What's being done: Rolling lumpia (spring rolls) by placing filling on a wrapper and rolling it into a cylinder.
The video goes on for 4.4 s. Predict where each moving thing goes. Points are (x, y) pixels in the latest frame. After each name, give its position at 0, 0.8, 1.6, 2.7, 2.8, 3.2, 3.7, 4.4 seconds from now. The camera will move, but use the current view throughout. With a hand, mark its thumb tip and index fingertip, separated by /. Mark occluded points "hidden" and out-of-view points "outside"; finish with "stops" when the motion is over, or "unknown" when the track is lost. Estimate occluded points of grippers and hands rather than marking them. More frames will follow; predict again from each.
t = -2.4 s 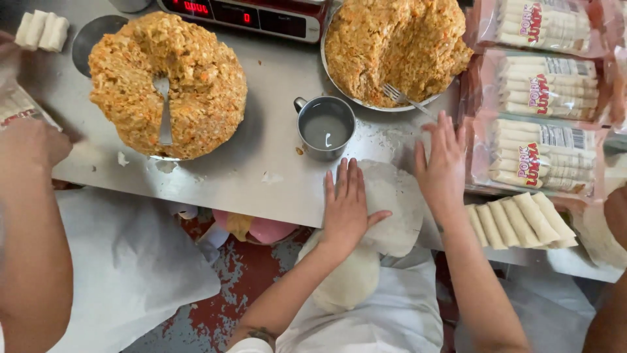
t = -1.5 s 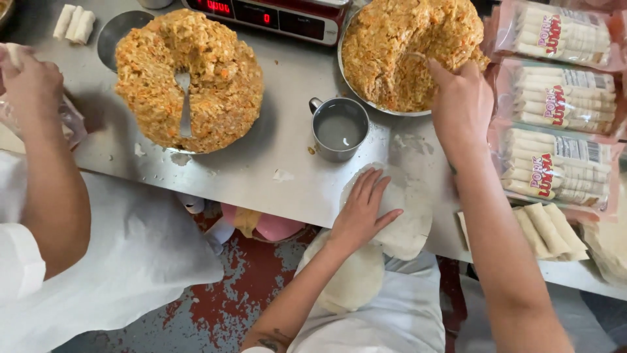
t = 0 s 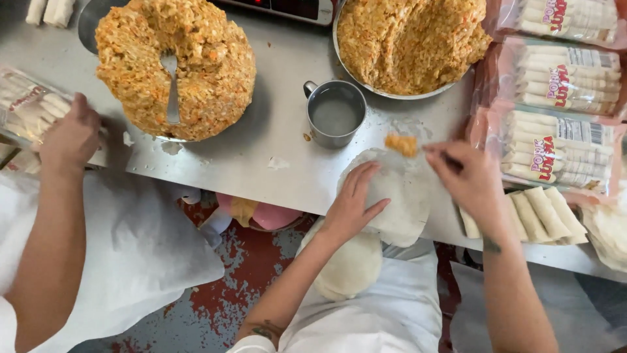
metal fork: (427, 149) (396, 217) (433, 88) (422, 88) stops
dollop of orange filling: (401, 144) (379, 214) (393, 214) hidden hidden hidden hidden hidden
left hand: (388, 199)/(379, 166) (375, 225)/(374, 188) (400, 215)/(389, 211) (362, 192)/(366, 189) (364, 189)/(369, 184) (361, 190)/(345, 164) (382, 206)/(380, 191) (377, 208)/(382, 193)
right hand: (423, 155)/(427, 154) (406, 224)/(406, 220) (447, 106)/(440, 96) (412, 195)/(412, 197) (405, 194)/(408, 199) (407, 192)/(416, 194) (396, 203)/(416, 200) (385, 211)/(387, 194)

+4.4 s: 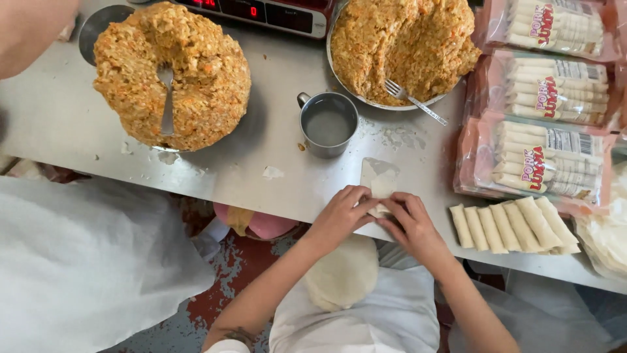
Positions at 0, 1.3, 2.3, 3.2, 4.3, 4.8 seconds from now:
thin lumpia wrapper: (380, 196) (384, 165) (382, 235) hidden hidden hidden
thin lumpia wrapper: hidden hidden hidden (336, 259) (346, 262) (350, 262)
left hand: (373, 218)/(377, 203) (375, 170)/(380, 162) (369, 234)/(375, 215) (355, 287)/(353, 266) (357, 277)/(340, 274) (354, 270)/(351, 271)
right hand: (380, 221)/(382, 204) (395, 167)/(385, 161) (384, 245)/(381, 208) (369, 268)/(372, 248) (352, 271)/(353, 260) (350, 271)/(354, 254)

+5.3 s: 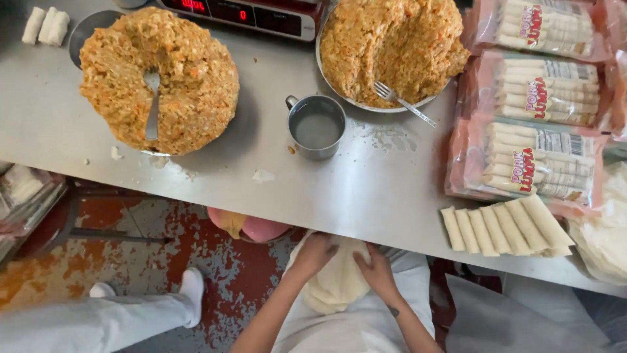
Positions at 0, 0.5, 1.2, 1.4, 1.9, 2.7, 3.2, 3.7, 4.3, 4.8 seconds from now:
thin lumpia wrapper: (338, 270) (273, 254) (190, 266) hidden hidden hidden hidden hidden hidden hidden
thin lumpia wrapper: hidden hidden (330, 269) (330, 269) (337, 263) (337, 274) (302, 271) (308, 264) (334, 288) (362, 208)
left hand: (335, 246)/(332, 246) (236, 236)/(237, 236) (191, 245)/(196, 244) (320, 257)/(321, 238) (348, 263)/(338, 252) (333, 246)/(330, 239) (245, 244)/(248, 247) (287, 249)/(290, 248) (324, 292)/(329, 276) (337, 196)/(333, 174)
right hand: (355, 253)/(358, 242) (363, 245)/(366, 239) (354, 258)/(370, 239) (362, 250)/(350, 248) (347, 263)/(350, 252) (349, 250)/(353, 251) (359, 256)/(357, 261) (327, 290)/(324, 263) (344, 289)/(356, 234) (395, 191)/(400, 176)

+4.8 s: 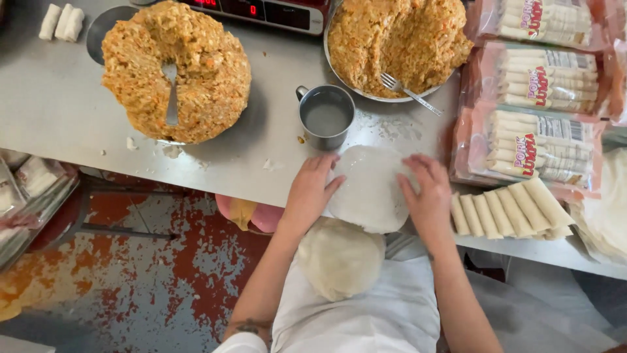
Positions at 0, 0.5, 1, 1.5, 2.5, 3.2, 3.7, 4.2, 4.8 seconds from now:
metal fork: (409, 93) (409, 93) (409, 93) (409, 93) (409, 93) (398, 85) (413, 82) (402, 200) (388, 214)
dollop of orange filling: hidden hidden hidden hidden hidden hidden hidden (380, 198) (374, 212)
left hand: (344, 181)/(340, 160) (333, 202)/(327, 202) (356, 225)/(356, 206) (398, 246)/(399, 213) (404, 236)/(384, 182) (383, 192)/(371, 163) (385, 190)/(371, 161) (365, 213)/(359, 177) (358, 220)/(363, 188)
right hand: (400, 176)/(405, 161) (335, 209)/(334, 201) (369, 150)/(368, 132) (328, 137)/(335, 113) (396, 169)/(400, 139) (408, 92)/(395, 84) (422, 96)/(412, 86) (404, 206)/(399, 198) (397, 221)/(394, 216)

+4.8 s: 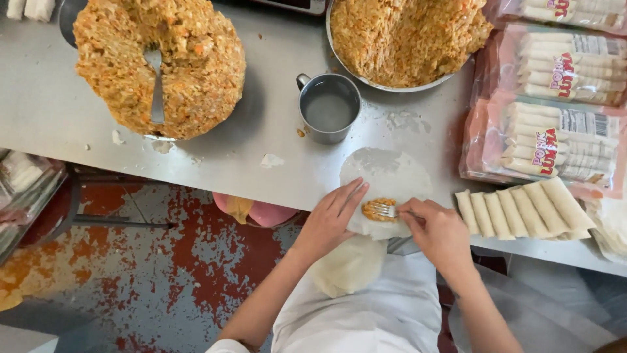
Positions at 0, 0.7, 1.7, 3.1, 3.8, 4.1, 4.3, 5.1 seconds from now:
metal fork: (394, 211) (425, 83) stops
thin lumpia wrapper: (385, 192) (388, 183) (389, 182) (389, 180) (393, 162) (393, 156) (394, 155) (402, 202)
left hand: (362, 218)/(369, 185) (383, 204)/(387, 180) (364, 183)/(366, 166) (382, 187)/(382, 181) (380, 158)/(386, 145) (379, 155)/(381, 152) (382, 160)/(386, 151) (380, 207)/(386, 193)
right hand: (403, 218)/(399, 213) (388, 198)/(390, 175) (403, 183)/(406, 190) (393, 190)/(391, 182) (394, 156)/(392, 143) (403, 154)/(396, 151) (395, 154)/(393, 150) (396, 211)/(398, 184)

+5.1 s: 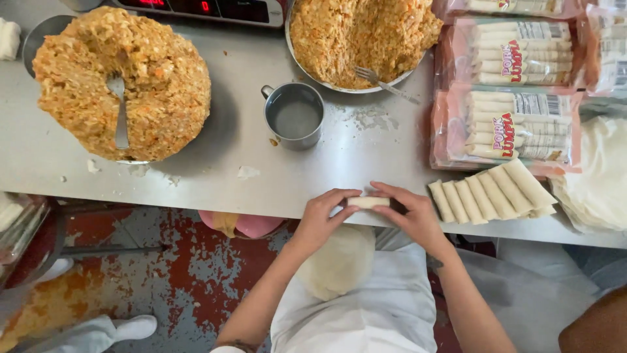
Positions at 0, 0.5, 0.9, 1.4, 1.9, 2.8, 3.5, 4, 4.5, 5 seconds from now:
metal fork: (385, 85) (385, 85) (385, 85) (385, 85) (385, 85) (385, 85) (385, 85) (385, 85) (385, 85) (376, 9)
thin lumpia wrapper: (368, 202) (437, 234) (541, 193) hidden hidden hidden hidden hidden hidden hidden
thin lumpia wrapper: hidden hidden (326, 252) (331, 259) (338, 260) (359, 192) (354, 195) stops
left hand: (358, 208)/(362, 194) (397, 251)/(405, 217) (346, 272)/(346, 252) (344, 268)/(345, 267) (305, 224)/(346, 233) (365, 192)/(356, 157) (340, 211)/(332, 176) (369, 226)/(332, 172) (365, 198)/(359, 167) (365, 196)/(358, 167)
right hand: (373, 211)/(372, 184) (454, 253)/(443, 246) (555, 218)/(585, 206) (369, 275)/(356, 243) (385, 233)/(350, 225) (360, 151)/(353, 143) (360, 146)/(349, 125) (342, 180)/(325, 155) (389, 109)/(395, 95) (406, 48)/(381, 8)

